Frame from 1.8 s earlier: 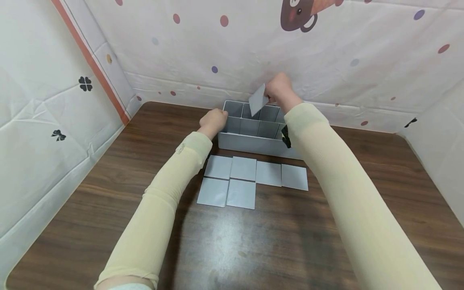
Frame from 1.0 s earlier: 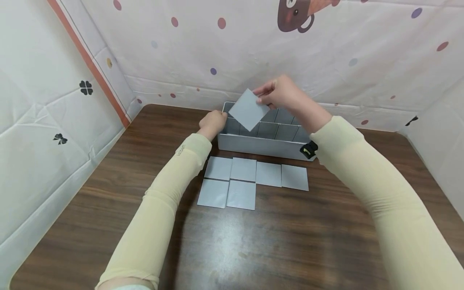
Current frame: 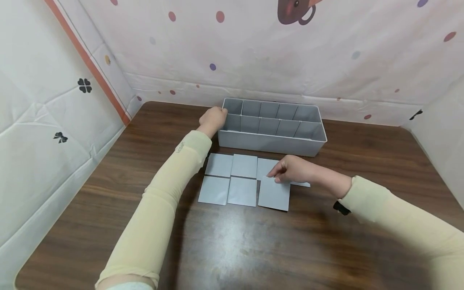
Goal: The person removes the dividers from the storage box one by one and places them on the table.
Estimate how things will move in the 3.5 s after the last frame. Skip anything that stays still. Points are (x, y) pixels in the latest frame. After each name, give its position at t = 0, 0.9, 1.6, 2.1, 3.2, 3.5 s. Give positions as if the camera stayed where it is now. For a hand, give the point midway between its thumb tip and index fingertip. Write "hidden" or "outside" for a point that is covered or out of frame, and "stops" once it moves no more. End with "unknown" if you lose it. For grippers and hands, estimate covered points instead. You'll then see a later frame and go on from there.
right hand: (273, 180) (269, 183) (269, 182) (269, 183) (251, 105) (252, 95)

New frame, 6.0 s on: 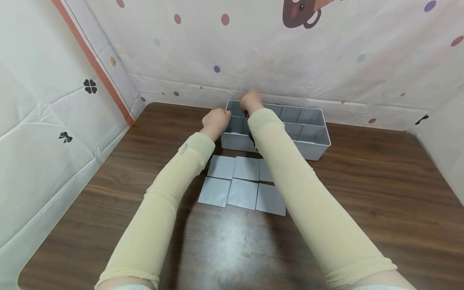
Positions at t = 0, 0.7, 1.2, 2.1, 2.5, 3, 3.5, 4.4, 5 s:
right hand: (247, 108) (246, 110) (246, 109) (246, 108) (245, 105) (246, 106) (245, 103) (246, 100) (247, 98)

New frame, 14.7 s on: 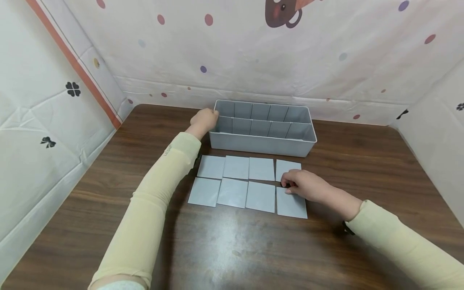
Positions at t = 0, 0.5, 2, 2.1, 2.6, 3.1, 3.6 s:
left hand: (214, 116) (214, 116) (218, 152) unknown
right hand: (287, 192) (287, 192) (337, 162) (330, 169) (300, 194) (295, 202) (298, 201)

